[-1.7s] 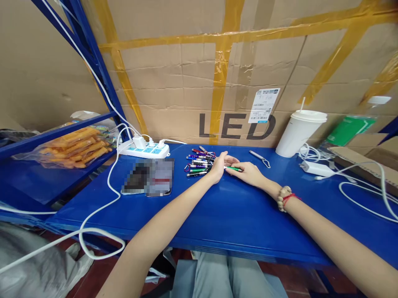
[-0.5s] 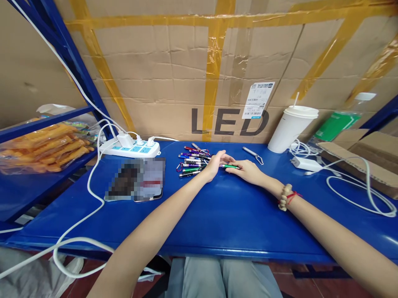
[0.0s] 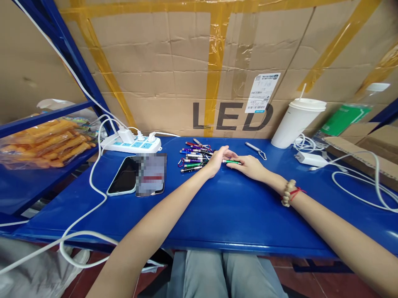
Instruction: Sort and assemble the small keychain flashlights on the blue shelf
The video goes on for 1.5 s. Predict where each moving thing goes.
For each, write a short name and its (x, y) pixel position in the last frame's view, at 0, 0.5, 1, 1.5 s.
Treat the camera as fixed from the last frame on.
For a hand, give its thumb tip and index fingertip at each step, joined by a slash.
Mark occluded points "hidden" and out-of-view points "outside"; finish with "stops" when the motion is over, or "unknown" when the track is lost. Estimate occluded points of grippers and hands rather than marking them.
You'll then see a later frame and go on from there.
left hand: (228, 146)/(238, 157) (227, 146)/(239, 156) (224, 144)/(239, 153) (229, 148)/(232, 148)

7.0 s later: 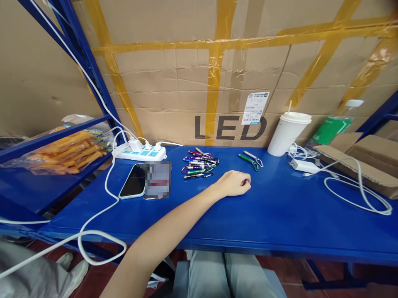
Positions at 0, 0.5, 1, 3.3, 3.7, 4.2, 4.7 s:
black keychain flashlight: (194, 176) (194, 176) (193, 176) (234, 160) (236, 164) (237, 168) (235, 169)

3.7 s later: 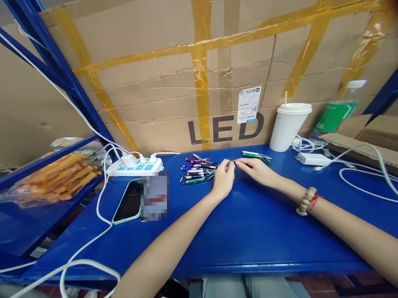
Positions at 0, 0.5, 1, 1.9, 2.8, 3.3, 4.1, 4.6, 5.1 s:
left hand: (233, 162)/(235, 168) (220, 159)/(226, 162) (224, 161)/(230, 164) (225, 163)/(231, 166) stops
right hand: (235, 164)/(229, 167) (235, 176)/(230, 176) (233, 177)/(230, 179) stops

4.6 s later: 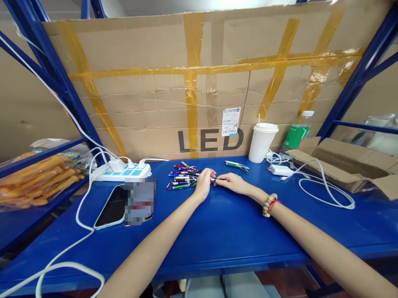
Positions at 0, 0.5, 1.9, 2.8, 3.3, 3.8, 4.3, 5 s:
black keychain flashlight: (220, 180) (220, 181) (232, 167) stops
green keychain flashlight: (181, 186) (181, 186) (181, 186) (181, 186) (181, 186) (181, 186) (203, 189) hidden
left hand: (210, 172)/(215, 175) (211, 171)/(216, 175) (213, 172)/(217, 175) (251, 219)/(246, 218) (246, 213)/(238, 212) (241, 204)/(234, 204) (244, 205)/(236, 208) (232, 194)/(226, 197)
right hand: (215, 181)/(214, 187) (214, 182)/(213, 186) (236, 168)/(232, 170) (204, 189)/(197, 182) (203, 192)/(196, 184) (206, 191)/(201, 186) (219, 191)/(220, 194) (223, 192)/(214, 192)

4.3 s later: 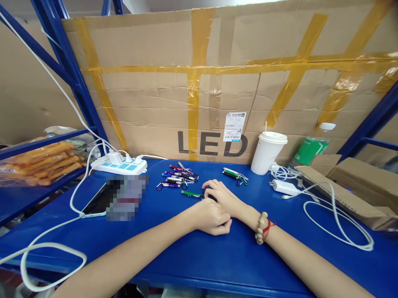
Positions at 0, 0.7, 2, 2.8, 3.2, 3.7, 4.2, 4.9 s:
green keychain flashlight: (192, 195) hidden (215, 186) (212, 190) (212, 191) (210, 192) (209, 190) (216, 186)
left hand: (229, 221)/(221, 222) (218, 205)/(213, 208) (207, 181)/(210, 179) (199, 175)/(203, 179) (199, 175)/(206, 183) (201, 175)/(207, 187) (202, 176)/(206, 187) (199, 176)/(201, 177)
right hand: (207, 200)/(207, 202) (211, 202)/(202, 199) (210, 185)/(206, 180) (207, 191)/(204, 190) (206, 193)/(203, 191) (204, 195)/(201, 193) (205, 194)/(199, 191) (213, 188)/(210, 187)

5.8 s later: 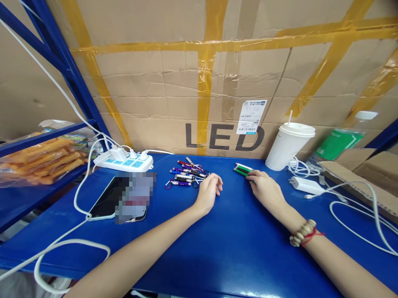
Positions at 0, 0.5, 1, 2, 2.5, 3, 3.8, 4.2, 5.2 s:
blue keychain flashlight: (181, 183) (181, 183) (181, 183) (223, 191) (226, 190) (228, 189) (236, 191) (233, 189) (228, 192)
left hand: (217, 179)/(222, 184) (236, 205)/(234, 211) (202, 187)/(203, 180) (231, 201)/(234, 188) (229, 194)/(234, 190) (217, 180)/(219, 184) (224, 180)/(226, 191) (223, 178)/(220, 192) (214, 175)/(217, 183)
right hand: (252, 180)/(244, 181) (229, 201)/(219, 201) (225, 200)/(216, 197) (231, 196)/(224, 194) (224, 201)/(219, 197) (226, 192)/(225, 189) (226, 188)/(228, 199) (226, 187)/(221, 189) (222, 195)/(221, 195)

